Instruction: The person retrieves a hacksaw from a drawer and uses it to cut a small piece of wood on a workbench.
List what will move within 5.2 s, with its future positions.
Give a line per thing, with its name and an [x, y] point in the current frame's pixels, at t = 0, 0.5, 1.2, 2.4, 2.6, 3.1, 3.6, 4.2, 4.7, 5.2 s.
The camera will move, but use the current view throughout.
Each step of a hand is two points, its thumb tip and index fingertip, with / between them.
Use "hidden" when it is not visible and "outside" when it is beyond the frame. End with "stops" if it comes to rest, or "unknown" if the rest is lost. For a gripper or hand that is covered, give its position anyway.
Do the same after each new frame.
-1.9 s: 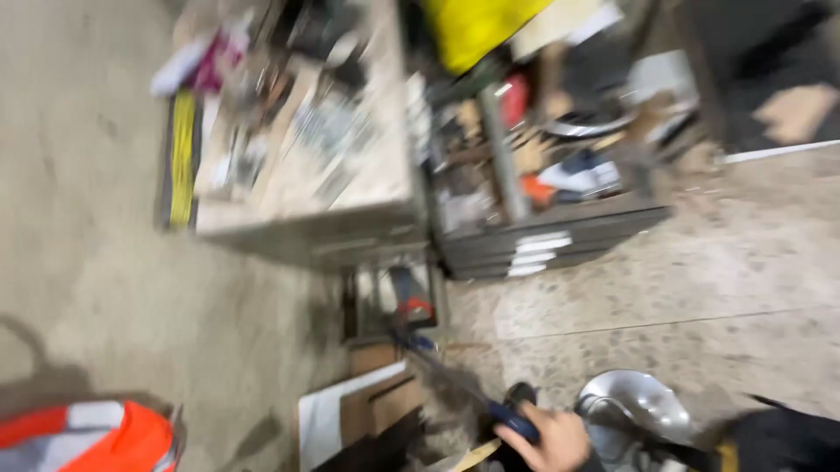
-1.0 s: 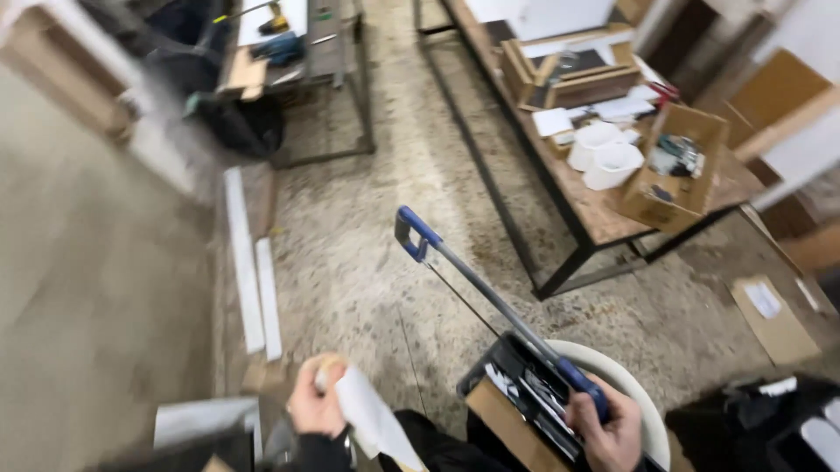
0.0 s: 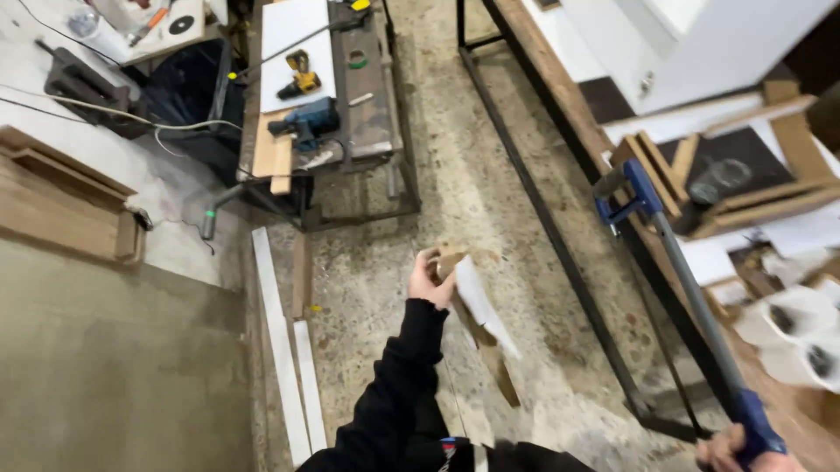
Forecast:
blue and grey hacksaw: [696, 308] [543, 157] [439, 79] [408, 41] [404, 48] [443, 29] outside [405, 84] [450, 106] [422, 89]
flat light wooden stick: [482, 330] [382, 182] [394, 76] [355, 64] [362, 83] [420, 61] [437, 42] [399, 58] [382, 130] [372, 127]
white printed plastic packet: [483, 308] [405, 165] [398, 74] [304, 115] stops
left hand: [455, 271]/[440, 253] [382, 130]/[365, 106] [360, 44]/[334, 37] [330, 55]/[327, 26] [346, 87]/[347, 77] [404, 80]/[399, 72] [415, 64]/[413, 52] [404, 74]/[397, 81] [388, 137]/[378, 129] [389, 124]/[384, 104]
right hand: [749, 417]/[722, 411] [563, 243]/[558, 249] [458, 120]/[463, 118] [419, 73]/[424, 71] [430, 61]/[434, 65] [459, 20]/[466, 17] outside [409, 123]/[412, 98] [446, 130]/[453, 131] [423, 104]/[428, 112]

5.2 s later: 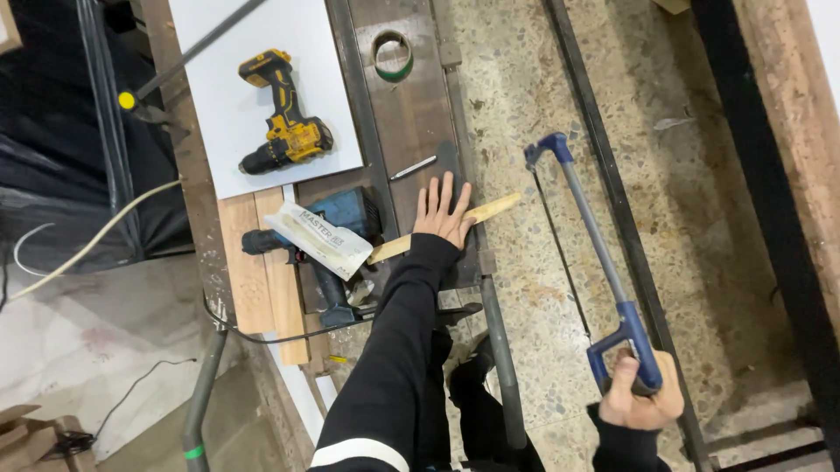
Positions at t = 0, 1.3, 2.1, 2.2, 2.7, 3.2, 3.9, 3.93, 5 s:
blue and grey hacksaw: [600, 262] [538, 244] [535, 227] [519, 207] [518, 193] [525, 201] [501, 170] stops
flat light wooden stick: [444, 228] [463, 223] [463, 224] [462, 222] [463, 218] [463, 223] [457, 224] [459, 225] [461, 216]
left hand: [472, 218]/[466, 182] [482, 227]/[477, 206] stops
right hand: [628, 350]/[627, 352] [564, 309]/[567, 325] [551, 272]/[554, 301] [543, 261]/[547, 288] [539, 242]/[548, 272] [543, 231]/[547, 258] [519, 210]/[524, 233] [519, 210]/[524, 234] [522, 226]/[526, 247]

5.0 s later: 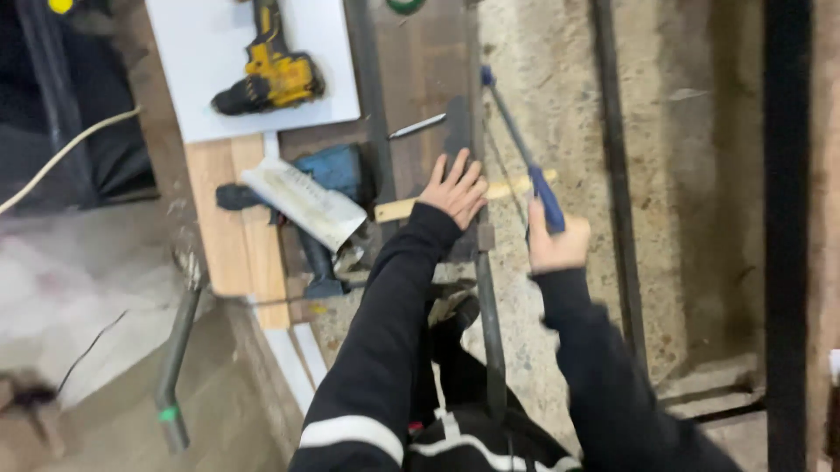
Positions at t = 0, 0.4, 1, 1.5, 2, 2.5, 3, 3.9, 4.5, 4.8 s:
blue and grey hacksaw: [522, 153] [517, 147] [515, 156] [518, 161] [517, 152] [516, 177] [528, 179] [540, 208] [536, 191] [535, 192]
flat light wooden stick: [466, 195] [467, 201] [464, 204] [465, 205] [461, 198] [463, 220] [468, 211] stops
left hand: [485, 211]/[480, 191] [481, 209]/[475, 190] [484, 208]/[480, 189] [488, 207]/[483, 188] [484, 209]/[478, 187] [489, 213]/[485, 192] [486, 211]/[481, 191] [478, 217]/[482, 211] stops
right hand: [536, 219]/[537, 241] [524, 192]/[526, 215] [533, 202]/[533, 226] [538, 208]/[539, 236] [535, 192]/[542, 214] [533, 190]/[544, 211] [539, 215]/[549, 239] [550, 261]/[544, 284] [547, 249]/[547, 271] [545, 248]/[546, 270]

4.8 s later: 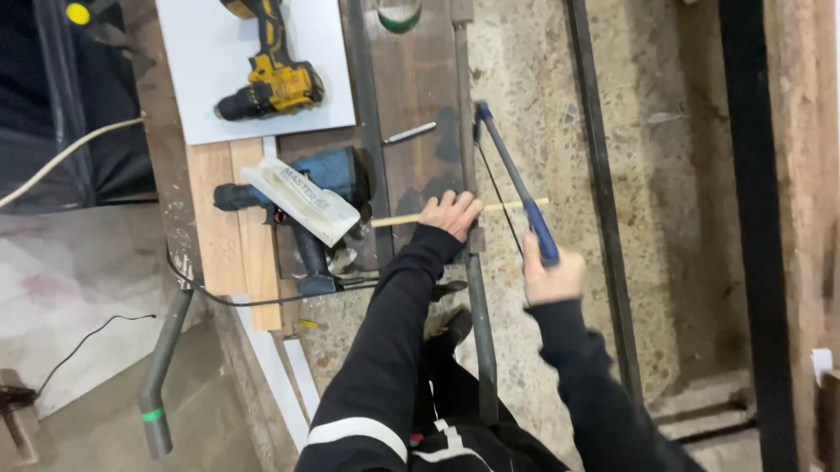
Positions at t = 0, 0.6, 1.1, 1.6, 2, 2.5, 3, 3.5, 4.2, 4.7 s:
blue and grey hacksaw: [517, 186] [513, 167] [509, 159] [509, 176] [509, 159] [504, 161] [504, 168] [501, 151] [512, 177] [504, 161]
left hand: [467, 217]/[472, 209] [465, 220]/[471, 211] [467, 220]/[473, 211] [465, 217]/[472, 208] [469, 221]/[475, 212] [465, 219]/[472, 209] [471, 214]/[474, 205] [481, 216]/[472, 187] stops
right hand: [528, 239]/[530, 262] [516, 219]/[517, 243] [518, 223]/[517, 248] [524, 233]/[522, 255] [518, 220]/[516, 244] [517, 236]/[513, 256] [517, 216]/[513, 238] [512, 200]/[511, 224] [522, 228]/[526, 249] [515, 218]/[517, 241]

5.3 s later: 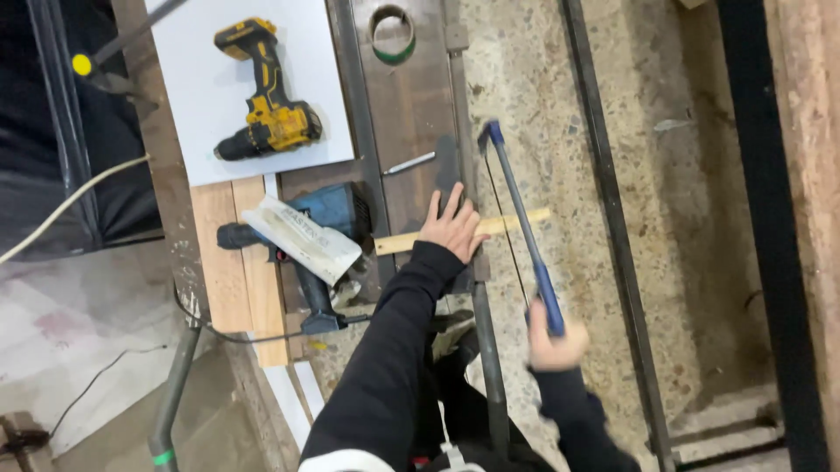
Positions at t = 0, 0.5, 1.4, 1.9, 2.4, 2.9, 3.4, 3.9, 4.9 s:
blue and grey hacksaw: [524, 229] [524, 252] [524, 216] [522, 195] [519, 216] [520, 205] [513, 181] [523, 211] [529, 213]
right hand: [537, 306]/[530, 323] [535, 318]/[531, 328] [537, 289]/[533, 312] [533, 240]/[534, 268] [535, 248]/[540, 273] [527, 238]/[528, 262] [525, 237]/[529, 265] [530, 280]/[530, 300] [540, 253]/[540, 273]

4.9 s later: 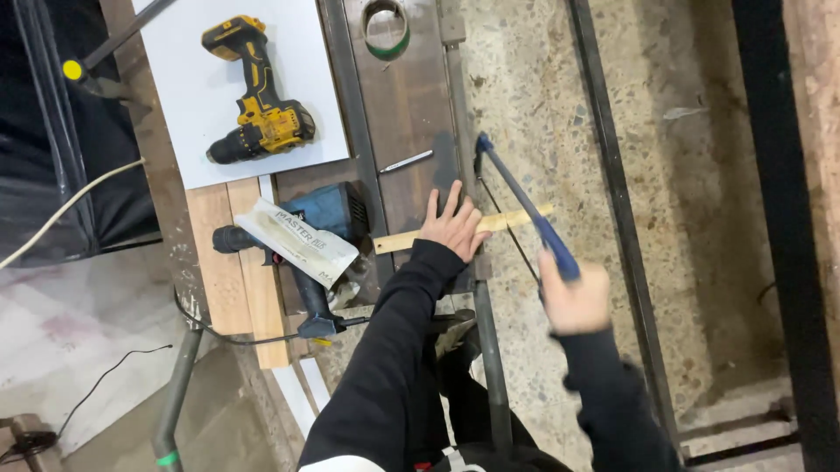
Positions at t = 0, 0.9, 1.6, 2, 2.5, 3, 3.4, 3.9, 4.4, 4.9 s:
blue and grey hacksaw: [528, 210] [598, 210] [618, 297] [565, 257] [545, 249] [537, 254] [537, 265] [521, 263] [519, 264] [512, 236]
flat light wooden stick: [463, 228] [444, 234] [453, 236] [466, 246] stops
left hand: [488, 235]/[474, 215] [490, 238]/[475, 219] [474, 241]/[462, 224] [480, 250]/[475, 235] [488, 252]/[479, 235] stops
right hand: [540, 251]/[540, 272] [614, 262]/[612, 296] [634, 370]/[622, 393] [584, 320]/[577, 351] [563, 299]/[562, 336] [558, 309]/[553, 339] [557, 332]/[554, 363] [534, 344]/[534, 368] [522, 350]/[519, 366] [520, 328]/[515, 342]

